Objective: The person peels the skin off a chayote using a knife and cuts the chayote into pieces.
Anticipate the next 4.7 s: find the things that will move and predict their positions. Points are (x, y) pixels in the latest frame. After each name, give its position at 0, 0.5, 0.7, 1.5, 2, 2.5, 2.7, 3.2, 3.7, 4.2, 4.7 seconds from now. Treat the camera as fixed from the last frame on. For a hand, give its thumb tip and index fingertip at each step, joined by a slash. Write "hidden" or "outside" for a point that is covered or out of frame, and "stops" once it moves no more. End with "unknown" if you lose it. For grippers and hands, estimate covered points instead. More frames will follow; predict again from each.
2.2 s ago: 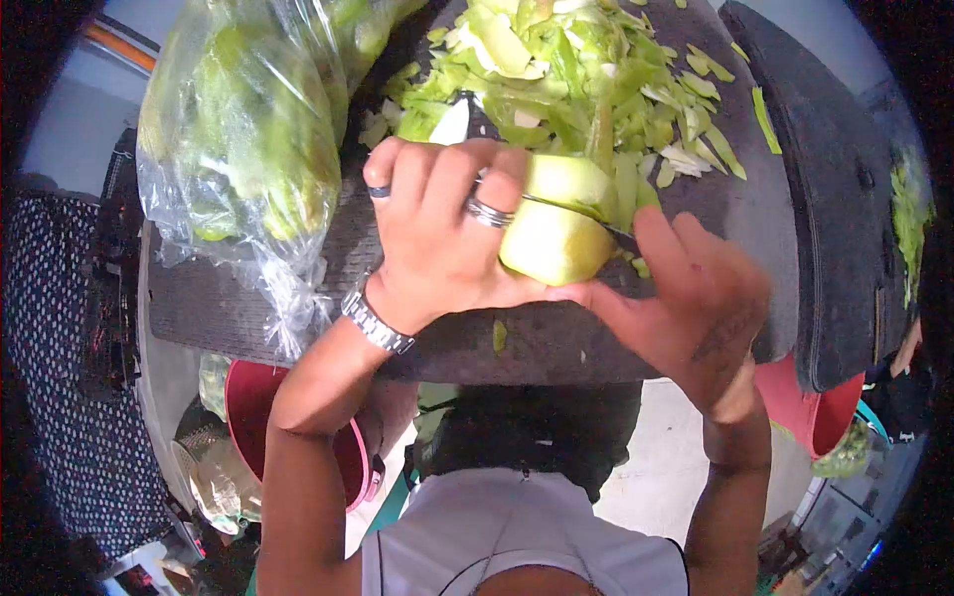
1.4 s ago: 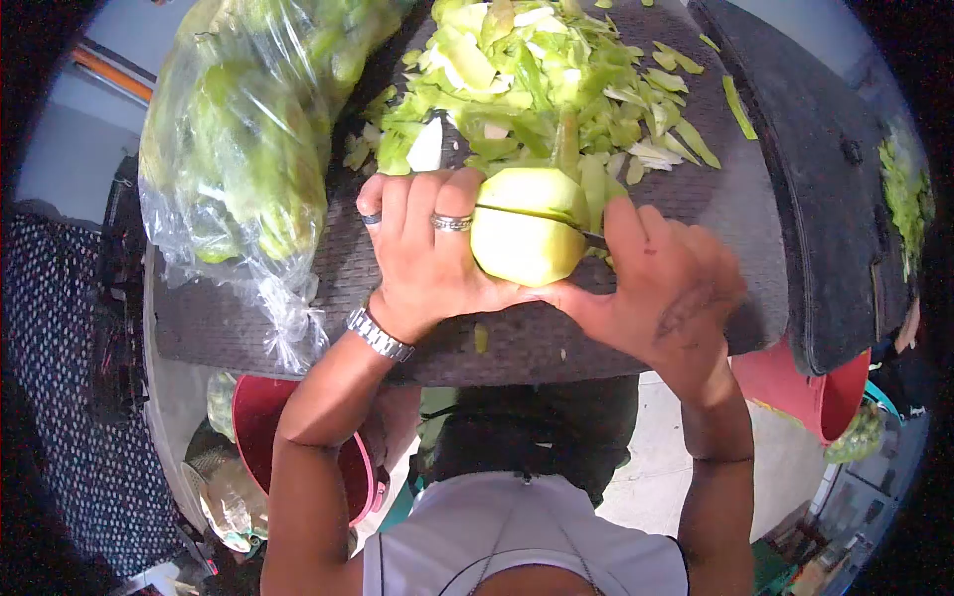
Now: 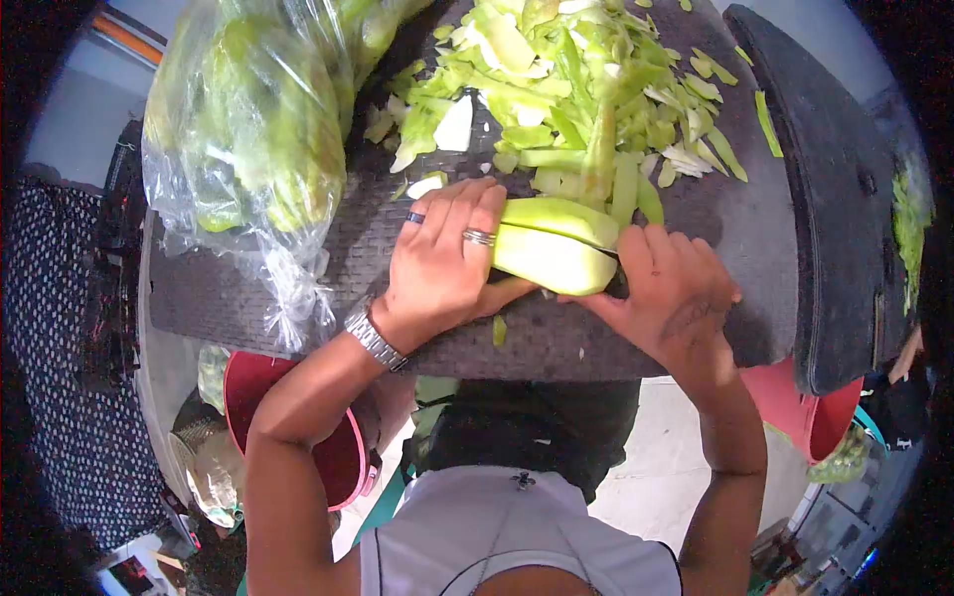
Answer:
large knife with red handle: (581, 243) (580, 246) (578, 246) (548, 235) (569, 200) (701, 26) (674, 7) (501, 134) (509, 116) (592, 50) (566, 54)
peeled chayote half: (549, 262) (548, 266) (551, 279) (497, 286) (483, 293) (503, 201) (530, 155) (515, 166) (540, 187) (475, 167) (490, 179)
peeled chayote half: (560, 218) (559, 215) (559, 210) (540, 181) stops
left hand: (525, 276)/(501, 192) (520, 277)/(514, 186) (513, 289)/(526, 245) (479, 285)/(414, 226) (428, 266)/(428, 245) (520, 257)/(536, 189) (555, 197)/(563, 136) (548, 189)/(541, 146) (555, 241)/(550, 170) (477, 192)/(524, 142) (520, 220)/(531, 118)
right hand: (583, 299)/(631, 260) (579, 297)/(627, 216) (590, 298)/(629, 217) (526, 354)/(577, 322) (540, 333)/(563, 292) (688, 28)/(634, 27) (641, 48)/(618, 86) (518, 200)/(576, 78) (551, 170)/(591, 123) (641, 89)/(634, 86) (622, 78)/(629, 81)

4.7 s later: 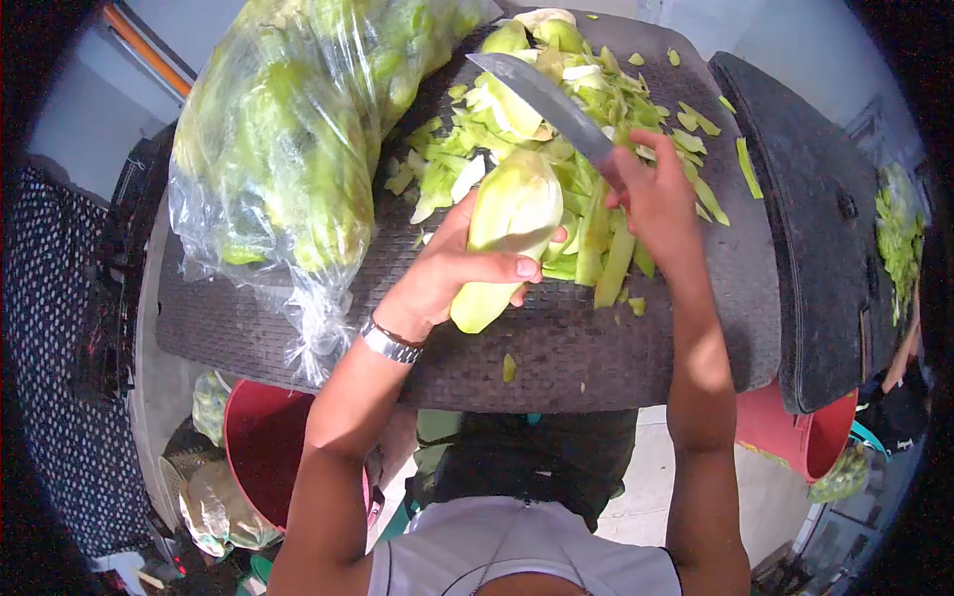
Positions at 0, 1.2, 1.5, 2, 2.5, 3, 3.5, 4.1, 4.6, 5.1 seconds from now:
large knife with red handle: (571, 122) (603, 126) (520, 172) (487, 253) (497, 193) (492, 208) (579, 114) (483, 260) (480, 261) (566, 137)
peeled chayote half: (510, 235) (513, 215) (492, 206) (503, 195) (502, 218) (516, 202) (500, 202) (496, 197) (500, 194) (492, 195)
left hand: (537, 270)/(542, 183) (525, 261)/(505, 184) (517, 251)/(505, 178) (539, 255)/(495, 170) (528, 260)/(502, 183) (529, 253)/(508, 197) (525, 253)/(499, 184) (548, 248)/(484, 173) (556, 281)/(493, 175) (523, 249)/(511, 189)
right hand: (618, 145)/(624, 145) (613, 159)/(646, 175) (545, 224)/(588, 210) (514, 281)/(566, 239) (531, 237)/(578, 219) (533, 245)/(589, 222) (590, 158)/(620, 183) (500, 299)/(563, 252) (501, 297)/(561, 253) (590, 165)/(620, 196)

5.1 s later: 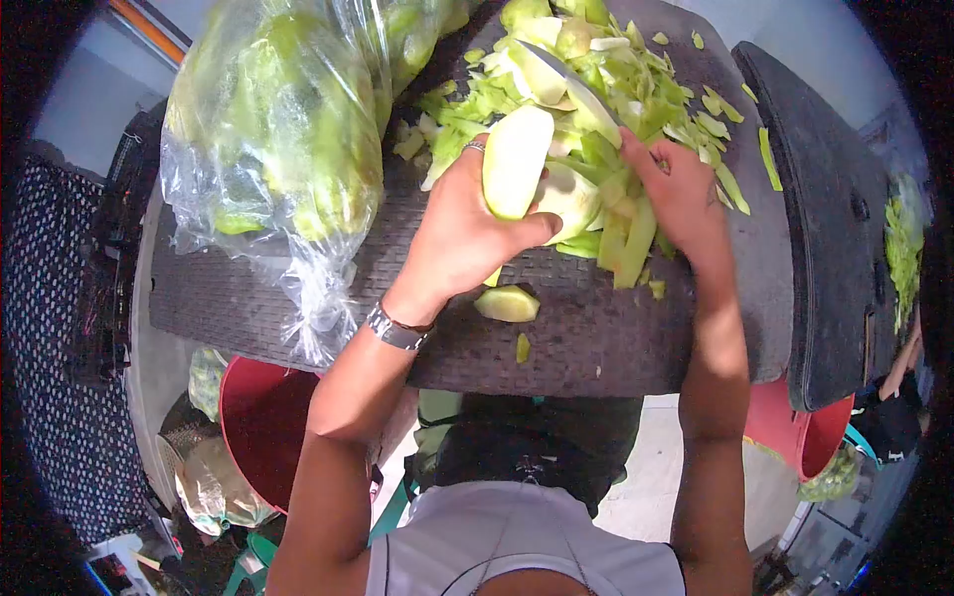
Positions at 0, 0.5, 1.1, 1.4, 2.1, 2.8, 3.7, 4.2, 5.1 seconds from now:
large knife with red handle: (593, 107) (661, 108) (666, 91) (538, 224) (483, 272) (468, 270) (553, 314) (700, 117) (727, 100)
peeled chayote half: (516, 162) (512, 201) (476, 174) (367, 162) (294, 287) (306, 329) (311, 330) (304, 328) (574, 73)
small chayote end piece: (507, 304) (507, 304) (507, 304) (502, 305) (498, 306) (486, 299) (474, 299) (542, 67) (615, 98)
left hand: (548, 223)/(536, 157) (509, 161)/(528, 152) (446, 113)/(479, 108) (290, 128)/(370, 84) (217, 308)/(246, 204) (238, 354)/(272, 243) (252, 347)/(277, 251) (237, 333)/(268, 254) (578, 31)/(611, 39)
right hand: (619, 138)/(646, 174) (652, 133)/(701, 166) (648, 135)/(668, 170) (541, 309)/(584, 298) (509, 326)/(534, 292) (501, 315)/(520, 280) (613, 336)/(649, 335) (761, 178)/(791, 200) (750, 140)/(779, 150)

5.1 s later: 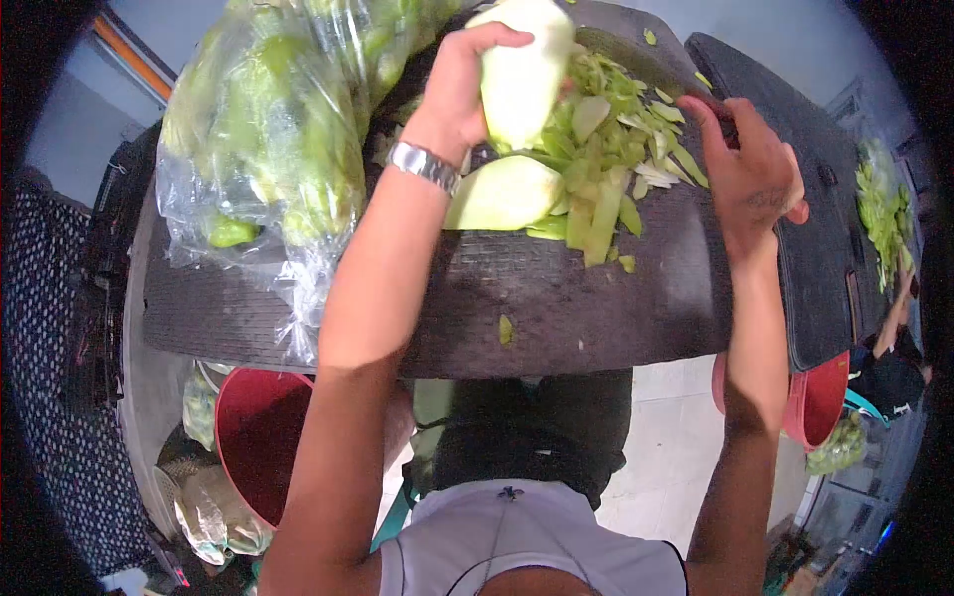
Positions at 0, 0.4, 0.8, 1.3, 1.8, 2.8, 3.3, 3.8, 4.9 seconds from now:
large knife with red handle: (663, 77) (672, 57) (642, 59) (614, 72) (603, 60) (555, 219) (549, 215) (529, 214) (563, 197)
peeled chayote half: (525, 72) (488, 77) (501, 77) (524, 136) (474, 116) (468, 133) (468, 132) (473, 138) (429, 125)
small chayote end piece: (567, 92) (586, 101) stops
left hand: (524, 35)/(555, 39) (469, 21)/(498, 24) (490, 82)/(505, 78) (528, 166)/(524, 128) (420, 87)/(492, 82) (427, 96)/(474, 88) (426, 95)/(471, 87) (433, 101)/(481, 96) (364, 109)/(422, 78)
right hand: (688, 107)/(718, 113) (680, 85)/(690, 115) (607, 71)/(600, 98) (574, 113)/(583, 125) (594, 102)/(575, 139) (553, 261)/(579, 183) (549, 257)/(569, 184) (533, 257)/(544, 189) (573, 277)/(575, 208)

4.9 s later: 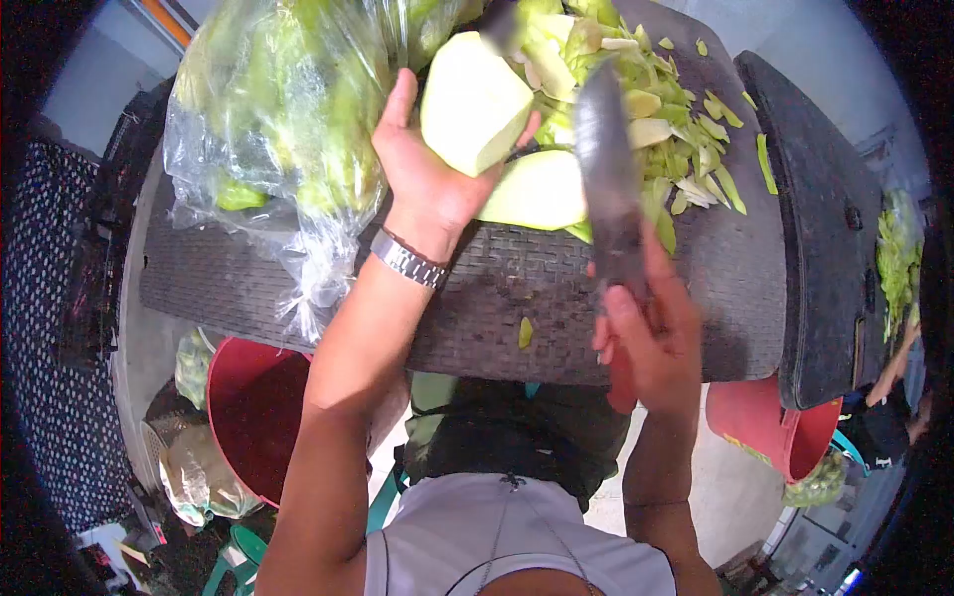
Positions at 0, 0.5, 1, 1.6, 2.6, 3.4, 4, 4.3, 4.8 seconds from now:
large knife with red handle: (614, 209) (521, 231) (530, 230) (534, 191) (531, 203) (602, 170) (636, 174) (597, 112) (577, 90)
peeled chayote half: (474, 104) (486, 109) (493, 107) (510, 132) (500, 143) (542, 96) (526, 98) (528, 97) (520, 106)
left hand: (403, 77)/(472, 52) (414, 68)/(494, 59) (412, 68)/(500, 61) (431, 92)/(515, 84) (408, 81)/(495, 91) (589, 183)/(566, 82) (527, 131)/(560, 90) (539, 119)/(545, 98) (535, 148)/(523, 98)
right hand: (613, 296)/(624, 222) (544, 326)/(545, 262) (554, 310)/(558, 252) (553, 272)/(564, 213) (552, 274)/(570, 221) (624, 244)/(622, 220) (607, 213)/(620, 200) (537, 163)/(596, 128) (561, 143)/(586, 151)

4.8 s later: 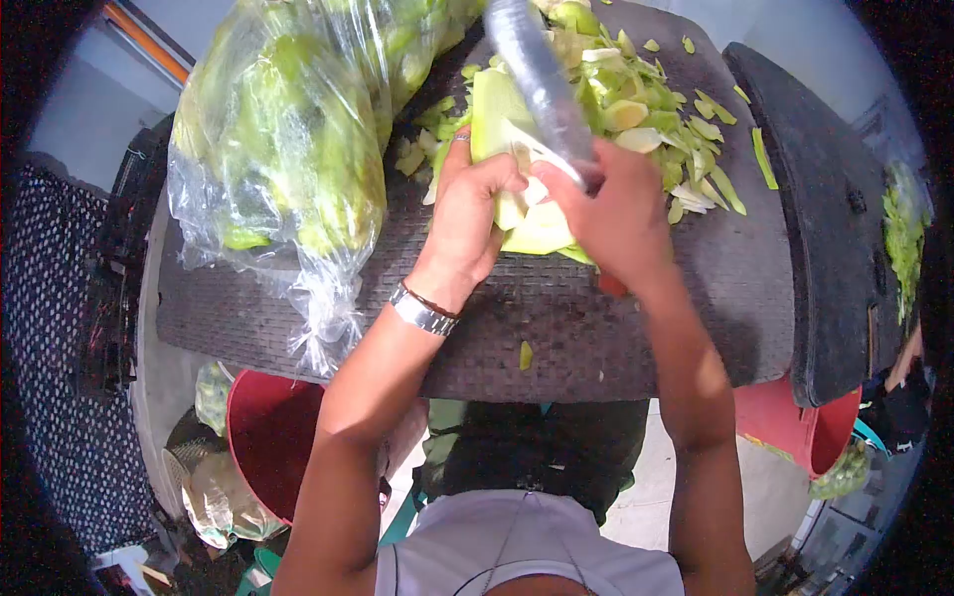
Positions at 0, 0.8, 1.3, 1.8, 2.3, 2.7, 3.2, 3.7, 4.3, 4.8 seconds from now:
large knife with red handle: (555, 112) (598, 245) (570, 248) (562, 261) (611, 250) (514, 241) (519, 218) (645, 209) (547, 233) (515, 221)
peeled chayote half: (501, 134) (494, 138) (510, 149) (507, 154) (477, 138) (468, 141) (477, 153) (463, 137) (483, 144) (462, 148)
left hand: (518, 176)/(505, 124) (441, 101)/(509, 94) (466, 103)/(551, 111) (472, 109)/(535, 109) (418, 108)/(489, 93) (405, 109)/(475, 97) (414, 125)/(483, 115) (418, 101)/(478, 91) (432, 106)/(502, 94) (411, 124)/(473, 100)
right hand: (543, 169)/(570, 173) (611, 295)/(616, 207) (581, 295)/(589, 210) (571, 304)/(584, 225) (619, 322)/(631, 236) (571, 356)/(529, 272) (567, 328)/(541, 244) (625, 291)/(632, 211) (585, 305)/(575, 223) (562, 346)/(536, 255)

